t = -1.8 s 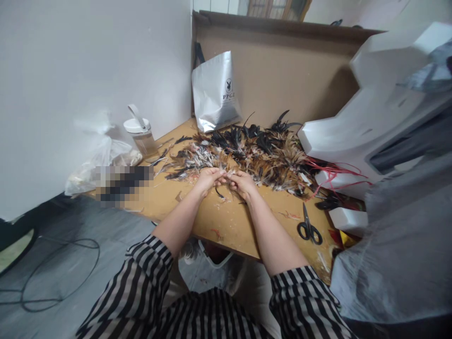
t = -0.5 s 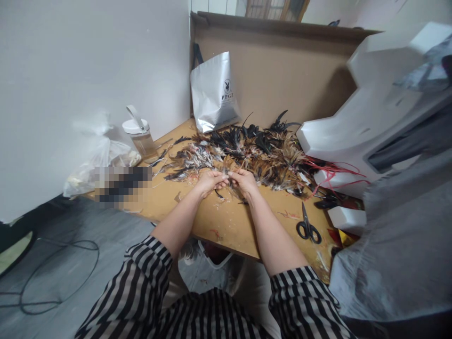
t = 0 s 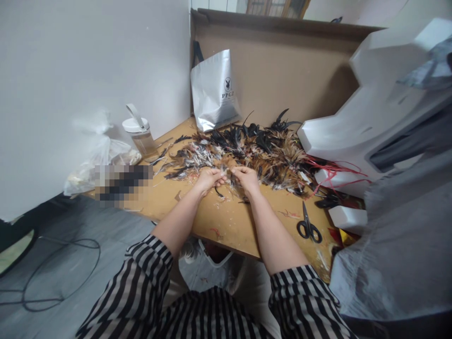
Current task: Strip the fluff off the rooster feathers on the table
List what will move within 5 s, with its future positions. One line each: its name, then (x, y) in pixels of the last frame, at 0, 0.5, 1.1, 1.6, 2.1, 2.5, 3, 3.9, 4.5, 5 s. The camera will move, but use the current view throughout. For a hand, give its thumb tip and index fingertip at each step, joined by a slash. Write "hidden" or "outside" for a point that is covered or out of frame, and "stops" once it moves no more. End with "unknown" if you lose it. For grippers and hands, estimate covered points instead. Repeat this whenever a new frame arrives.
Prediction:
right hand: (232, 170)/(232, 172) (234, 178)/(232, 178) (233, 178)/(231, 177) (235, 171)/(234, 168) (229, 168)/(229, 174) (232, 167)/(233, 171) (229, 170)/(230, 173) (233, 181)/(232, 184) (232, 173)/(232, 174) (228, 172)/(227, 172)

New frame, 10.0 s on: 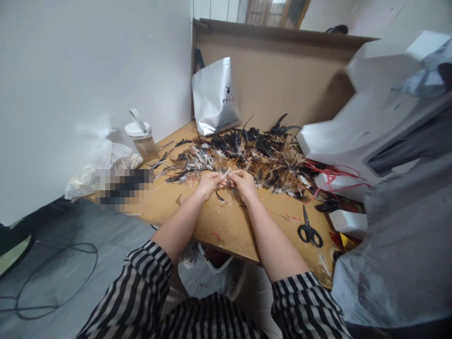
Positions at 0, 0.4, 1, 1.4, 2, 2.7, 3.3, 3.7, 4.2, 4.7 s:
small bunch of brown rooster feathers: (225, 170) (225, 171) (224, 170) (222, 169) (222, 171) (226, 171) (228, 170) (225, 168) (219, 162) (222, 163)

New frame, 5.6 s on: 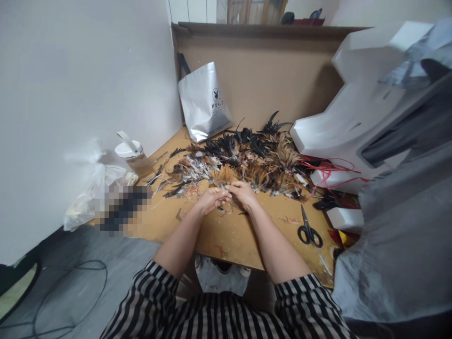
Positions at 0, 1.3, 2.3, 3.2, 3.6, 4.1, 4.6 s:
small bunch of brown rooster feathers: (224, 179) (227, 180) (212, 177) (221, 180) stops
left hand: (228, 194)/(230, 196) (231, 195)/(230, 199) (216, 182)/(217, 182) (225, 188)/(226, 189) stops

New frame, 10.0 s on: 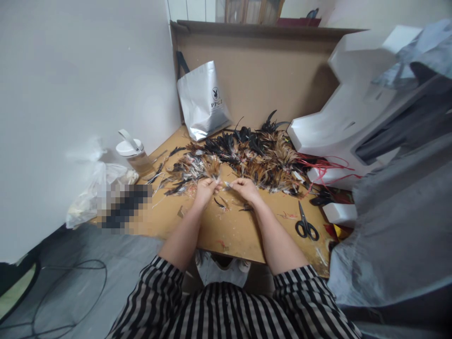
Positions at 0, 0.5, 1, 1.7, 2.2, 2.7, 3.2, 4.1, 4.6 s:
small bunch of brown rooster feathers: (213, 172) (224, 179) (217, 174) (223, 176) (222, 177) (222, 177) (224, 178) stops
left hand: (221, 180)/(221, 183) (228, 189)/(227, 193) (220, 181)/(220, 185) (227, 186)/(226, 188) (226, 186)/(225, 187) (226, 186)/(226, 187) (229, 189)/(228, 192) (229, 189)/(229, 194) (227, 191)/(227, 196)

